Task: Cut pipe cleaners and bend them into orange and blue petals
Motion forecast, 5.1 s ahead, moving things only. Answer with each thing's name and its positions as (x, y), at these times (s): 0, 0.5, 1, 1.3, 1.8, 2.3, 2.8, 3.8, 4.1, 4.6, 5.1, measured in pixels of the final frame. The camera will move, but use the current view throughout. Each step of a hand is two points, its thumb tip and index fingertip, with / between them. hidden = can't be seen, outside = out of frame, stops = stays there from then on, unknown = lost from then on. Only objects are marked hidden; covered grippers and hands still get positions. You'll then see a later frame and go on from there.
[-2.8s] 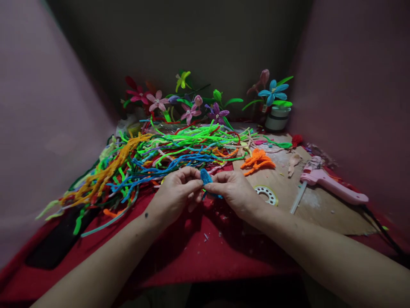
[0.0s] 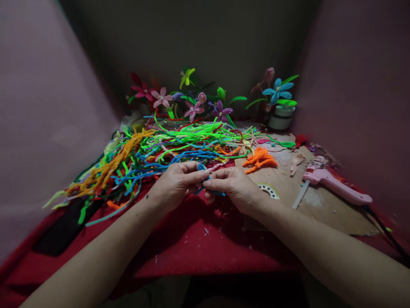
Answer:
blue pipe cleaner petal: (203, 174) (205, 175) (206, 177) (204, 180) (207, 174) (208, 170) (219, 158) (221, 159) (218, 162) stops
left hand: (211, 172)/(204, 180) (211, 176)/(206, 183) (212, 170)/(206, 177) (207, 168)/(204, 178) (206, 166)/(203, 171) (204, 163)/(199, 167) (224, 180)/(222, 187) (214, 174)/(213, 175) (211, 172)/(208, 182) (209, 178)/(202, 185) (205, 169)/(203, 173)
right hand: (203, 182)/(207, 192) (202, 190)/(209, 192) (202, 186)/(211, 194) (202, 187)/(207, 194) (204, 183)/(210, 190) (205, 178)/(210, 184) (214, 163)/(220, 171) (216, 164)/(221, 173) (213, 167)/(216, 176) (211, 170)/(217, 180) (213, 166)/(221, 177)

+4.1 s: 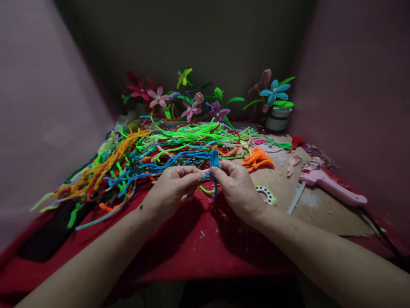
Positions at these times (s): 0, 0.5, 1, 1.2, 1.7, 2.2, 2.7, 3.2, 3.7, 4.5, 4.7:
blue pipe cleaner petal: (215, 163) (212, 165) (213, 163) (210, 166) (214, 160) (218, 162) (218, 161) (206, 172) (203, 178) (202, 181) (200, 181)
left hand: (207, 173)/(204, 183) (205, 180)/(198, 186) (201, 170)/(199, 174) (205, 178)/(204, 180) (195, 166)/(193, 171) (218, 181)/(213, 188) (219, 188)/(211, 193) (201, 172)/(200, 171) (206, 181)/(203, 184) (202, 190)/(203, 188) (200, 192)/(203, 188)
right hand: (209, 168)/(212, 177) (207, 171)/(213, 181) (209, 167)/(217, 178) (206, 172)/(214, 182) (210, 166)/(218, 176) (210, 167)/(217, 177) (211, 167)/(220, 177) (202, 182)/(204, 184) (201, 189)/(211, 191) (202, 193)/(209, 192) (200, 193)/(208, 192)

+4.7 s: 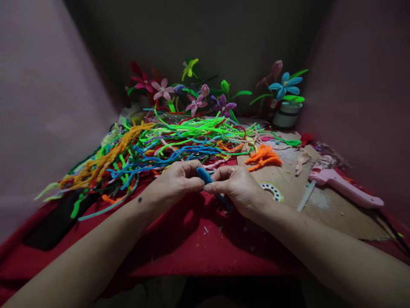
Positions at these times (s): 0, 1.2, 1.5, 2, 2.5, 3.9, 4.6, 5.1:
blue pipe cleaner petal: (205, 176) (198, 183) (201, 177) (206, 178) (206, 175) (206, 173) (206, 179) (205, 178)
left hand: (205, 187)/(208, 184) (204, 188)/(202, 175) (204, 180)/(200, 177) (207, 169)/(202, 177) (208, 165)/(204, 172) (209, 181)/(209, 181) (210, 170)/(208, 176) (208, 167)/(205, 173)
right hand: (205, 189)/(214, 187) (199, 194)/(206, 191) (201, 188)/(207, 189) (206, 187)/(210, 188) (205, 183)/(211, 187) (209, 186)/(213, 186) (200, 186)/(206, 196) (201, 187)/(204, 196)

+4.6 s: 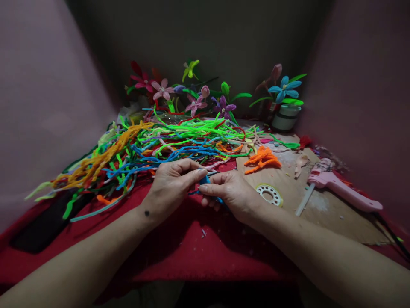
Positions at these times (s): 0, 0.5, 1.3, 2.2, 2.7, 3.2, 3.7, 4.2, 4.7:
blue pipe cleaner petal: (205, 181) (204, 179) (216, 167) (210, 169) (209, 175) (208, 177) (207, 179) (205, 185) (213, 167)
right hand: (198, 188)/(204, 197) (200, 189)/(203, 198) (212, 170)/(220, 179) (205, 178)/(215, 186) (203, 184)/(216, 191) (204, 188)/(213, 193) (203, 189)/(214, 194) (200, 193)/(208, 200) (208, 172)/(212, 177)

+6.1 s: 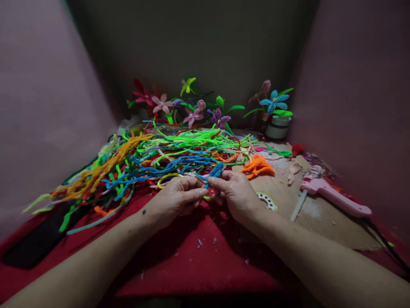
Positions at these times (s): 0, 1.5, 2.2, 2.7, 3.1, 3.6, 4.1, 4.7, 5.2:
blue pipe cleaner petal: (215, 174) (214, 181) (210, 179) (212, 180) (211, 178) (208, 180) (211, 176) (214, 179) (207, 176)
left hand: (210, 189)/(204, 198) (202, 187)/(203, 191) (202, 189)/(202, 198) (201, 190)/(199, 198) (198, 182)/(201, 189) (200, 192)/(200, 207) (201, 187)/(207, 199) (199, 193)/(199, 203) (206, 193)/(206, 208)
right hand: (206, 178)/(211, 184) (205, 190)/(214, 198) (203, 184)/(202, 191) (203, 187)/(214, 195) (202, 185)/(211, 191) (200, 189)/(207, 196) (202, 184)/(208, 191) (204, 184)/(213, 190) (202, 184)/(203, 186)

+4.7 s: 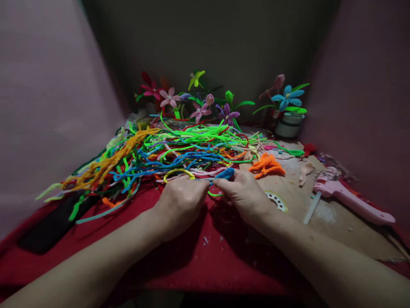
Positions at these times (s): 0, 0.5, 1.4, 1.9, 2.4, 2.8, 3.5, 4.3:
blue pipe cleaner petal: (224, 175) (216, 172) (217, 178) (219, 176) (227, 173) (228, 171) (220, 150) (282, 168)
left hand: (206, 189)/(206, 200) (214, 190)/(214, 205) (215, 192)/(211, 210) (217, 189)/(215, 204) (215, 188)/(214, 202) (209, 187)/(209, 189) (216, 164)/(210, 166) (255, 157)/(246, 165)
right hand: (212, 181)/(221, 187) (211, 181)/(211, 183) (212, 177)/(207, 179) (212, 178)/(213, 186) (213, 179)/(215, 186) (215, 175)/(216, 183) (198, 190)/(212, 212) (181, 256)/(199, 248)

